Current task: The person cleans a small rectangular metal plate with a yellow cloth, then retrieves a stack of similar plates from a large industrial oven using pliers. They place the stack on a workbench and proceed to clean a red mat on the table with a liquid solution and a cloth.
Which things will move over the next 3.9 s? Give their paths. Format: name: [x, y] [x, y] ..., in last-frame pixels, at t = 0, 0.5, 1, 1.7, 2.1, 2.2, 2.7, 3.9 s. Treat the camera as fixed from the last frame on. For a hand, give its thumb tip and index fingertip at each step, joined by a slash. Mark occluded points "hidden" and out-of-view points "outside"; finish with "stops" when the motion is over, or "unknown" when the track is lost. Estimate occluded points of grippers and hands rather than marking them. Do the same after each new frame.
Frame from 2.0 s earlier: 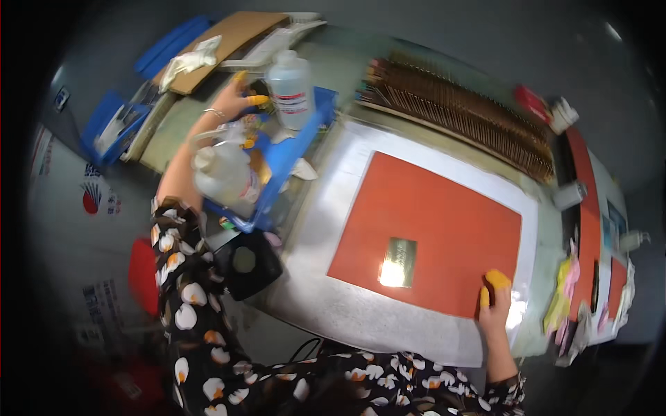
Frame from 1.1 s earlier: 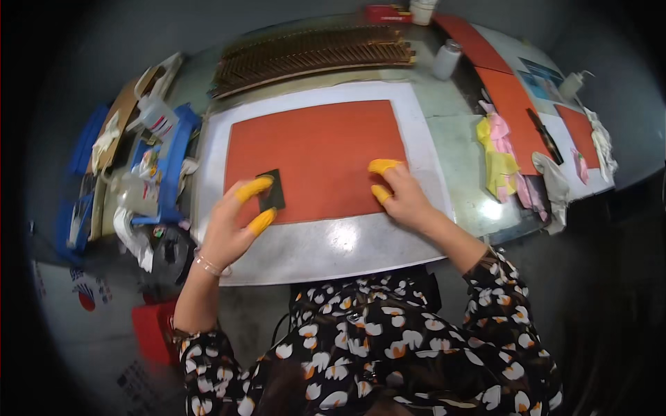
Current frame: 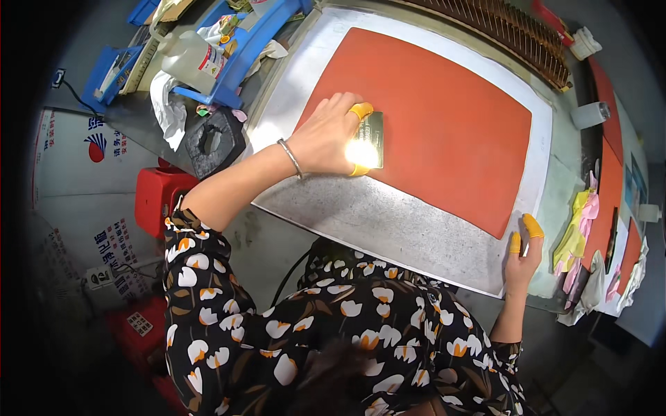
small rectangular metal plate: [367, 140] [351, 103] [355, 103] [387, 133] [387, 138] [387, 138] [391, 140] outside
left hand: [361, 156]/[373, 108] [302, 86]/[373, 87] [311, 84]/[377, 90] [383, 164]/[391, 94] [338, 97]/[348, 78] [337, 98]/[350, 81] [383, 170]/[393, 103] [357, 13]/outside
right hand: [518, 235]/[527, 218] [515, 233]/[525, 218] [517, 234]/[525, 218] [518, 234]/[526, 218] [521, 235]/[527, 221] [521, 235]/[528, 221] [516, 235]/[524, 222] [513, 241]/[518, 229]

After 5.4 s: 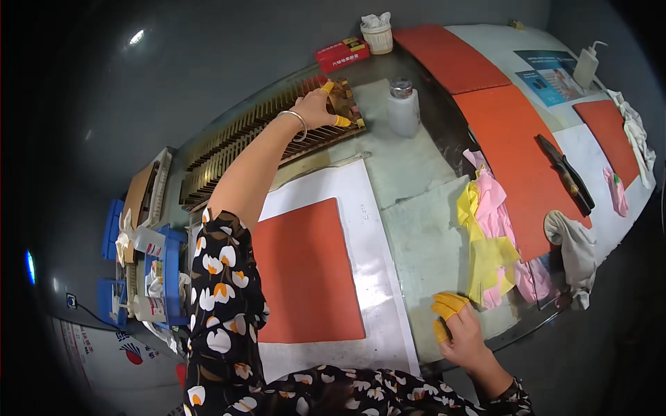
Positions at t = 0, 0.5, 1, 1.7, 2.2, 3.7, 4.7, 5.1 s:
pink and white wiping cloth: hidden hidden hidden hidden hidden [171, 345] [351, 290] [333, 250]
large translucent squeeze bottle: [149, 307] [149, 307] [149, 307] [149, 307] [149, 307] [149, 307] [166, 318] [212, 334]
squeeze bottle cap with curved nozzle: [129, 306] [129, 306] [129, 306] [129, 306] [129, 306] [129, 306] [157, 285] [216, 312]
left hand: [341, 123]/[328, 93] [275, 139]/[269, 147] [258, 340]/[228, 308] [261, 324]/[225, 297] [236, 358]/[231, 351] [159, 348]/[159, 342] [180, 329]/[157, 302] [226, 342]/[201, 324]
right hand: [440, 324]/[438, 306] [443, 321]/[440, 304] [447, 314]/[444, 301] [351, 320]/[351, 295] [340, 264]/[328, 251] [169, 336]/[176, 328] [364, 299]/[360, 280] [339, 253]/[340, 240]

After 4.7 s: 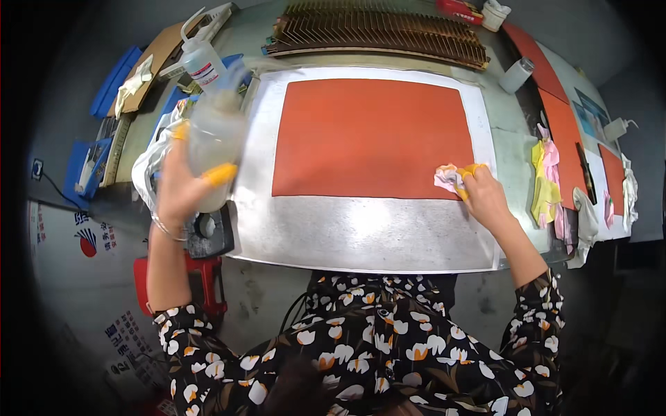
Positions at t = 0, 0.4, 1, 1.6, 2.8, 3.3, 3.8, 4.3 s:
pink and white wiping cloth: [450, 179] [440, 140] [419, 127] [357, 126] [354, 73] [423, 109] [439, 118] [408, 88]
large translucent squeeze bottle: [215, 146] [277, 185] [256, 196] [245, 205] [234, 218] [231, 217] [241, 210] [243, 211]
squeeze bottle cap with curved nozzle: [234, 92] [299, 155] [274, 167] [243, 148] [230, 172] [234, 171] [251, 169] [249, 164]
left hand: [227, 170]/[205, 124] [287, 204]/[259, 171] [260, 214]/[233, 186] [248, 199]/[244, 178] [247, 221]/[220, 195] [244, 220]/[216, 195] [255, 218]/[223, 191] [258, 216]/[226, 185]
right hand: [460, 190]/[464, 172] [445, 145]/[449, 134] [412, 118]/[411, 115] [354, 126]/[358, 118] [354, 83]/[354, 82] [419, 99]/[420, 98] [434, 125]/[433, 119] [406, 91]/[410, 89]

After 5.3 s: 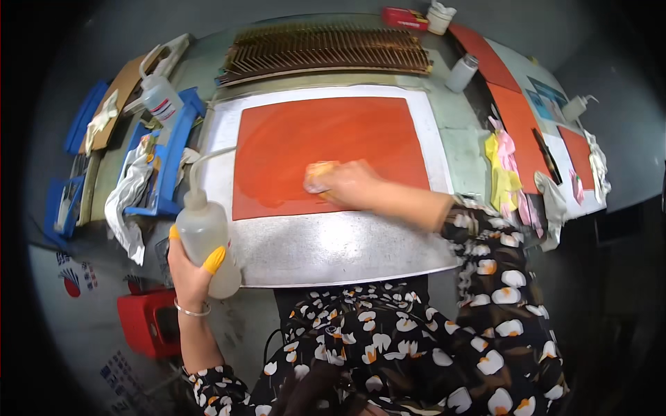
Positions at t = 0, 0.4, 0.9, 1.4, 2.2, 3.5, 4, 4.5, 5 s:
pink and white wiping cloth: [316, 179] [322, 182] [324, 155] [271, 118] [354, 184] hidden hidden [144, 234] [144, 234]
large translucent squeeze bottle: [208, 244] [207, 238] [176, 259] [188, 226] [210, 240] [173, 249] [181, 224] [421, 110] [476, 129]
squeeze bottle cap with curved nozzle: [195, 198] [210, 207] [162, 218] [172, 177] [172, 206] hidden [139, 191] [434, 61] [494, 107]
black square holder with round hole: [164, 259] [164, 259] [164, 259] [164, 259] [164, 259] [237, 269] [397, 162] [571, 172] [562, 169]
left hand: [222, 248]/[195, 219] [225, 244]/[196, 218] [197, 261]/[171, 237] [210, 235]/[185, 209] [239, 231]/[213, 205] [154, 257]/[149, 233] [165, 226]/[157, 207] [405, 121]/[389, 98] [472, 152]/[456, 116]
right hand: [324, 193]/[320, 187] [330, 189]/[333, 184] [329, 164]/[333, 163] [272, 123]/[272, 120] [354, 191]/[351, 179] [229, 265]/[222, 250] [416, 154]/[411, 127] [561, 136]/[570, 131] [456, 80]/[468, 74]

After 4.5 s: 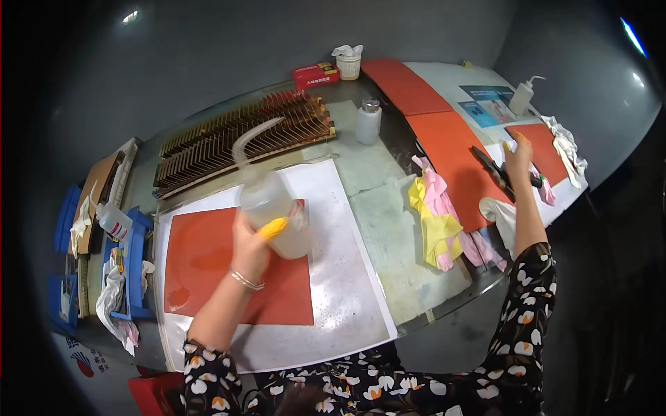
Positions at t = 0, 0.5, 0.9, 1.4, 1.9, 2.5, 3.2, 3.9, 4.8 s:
large translucent squeeze bottle: [276, 213] [373, 192] [377, 193] [378, 203] [378, 203] [378, 203] [378, 203] [350, 212] [364, 252]
squeeze bottle cap with curved nozzle: [250, 171] [376, 164] [383, 170] [384, 178] [384, 178] [384, 178] [384, 178] [371, 157] [395, 195]
small plastic dispenser bottle: [367, 124] [369, 130] [422, 219] [402, 253] [409, 251] [417, 246] stops
round metal dispenser lid: [370, 105] [372, 111] [434, 194] [413, 232] [423, 235] [429, 228] [433, 231] stops
left hand: [281, 220]/[269, 195] [384, 213]/[361, 177] [380, 225]/[357, 182] [406, 270]/[384, 230] [410, 260]/[402, 232] [409, 253]/[423, 227] [376, 236]/[349, 200] [358, 206]/[349, 172] [377, 268]/[375, 221]
right hand: [503, 141]/[512, 130] [365, 129]/[378, 117] [426, 221]/[433, 197] [399, 255]/[422, 221] [407, 241]/[424, 228] [446, 234]/[425, 229] [436, 222]/[446, 178] [355, 188]/[368, 166] [388, 208]/[390, 173]

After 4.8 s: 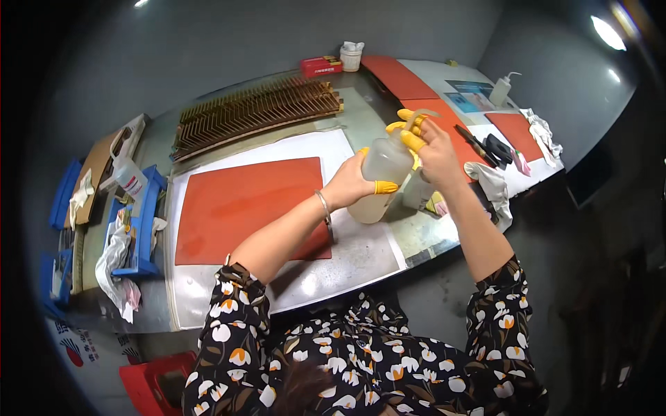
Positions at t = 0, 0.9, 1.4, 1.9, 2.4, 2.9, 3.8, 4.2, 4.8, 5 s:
large translucent squeeze bottle: [381, 177] [381, 178] [392, 162] [394, 155] [393, 156] [394, 154] [394, 155] [394, 155] [389, 163] [390, 149]
squeeze bottle cap with curved nozzle: [404, 133] [474, 161] hidden hidden hidden hidden hidden hidden hidden hidden
round metal dispenser lid: [431, 170] [431, 170] [448, 156] [447, 160] [444, 160] [446, 159] [443, 157] [440, 160] [433, 166] [432, 169]
left hand: [392, 188]/[386, 160] [379, 201]/[375, 170] [384, 181]/[384, 147] [381, 168]/[395, 138] stops
right hand: [401, 137]/[400, 119] [468, 162]/[471, 148] [439, 167]/[445, 160] [440, 167]/[445, 163] [440, 167]/[445, 163] [440, 166]/[446, 161] [437, 166]/[446, 162] [435, 170]/[442, 161] [432, 177]/[436, 158] [429, 182]/[432, 159]

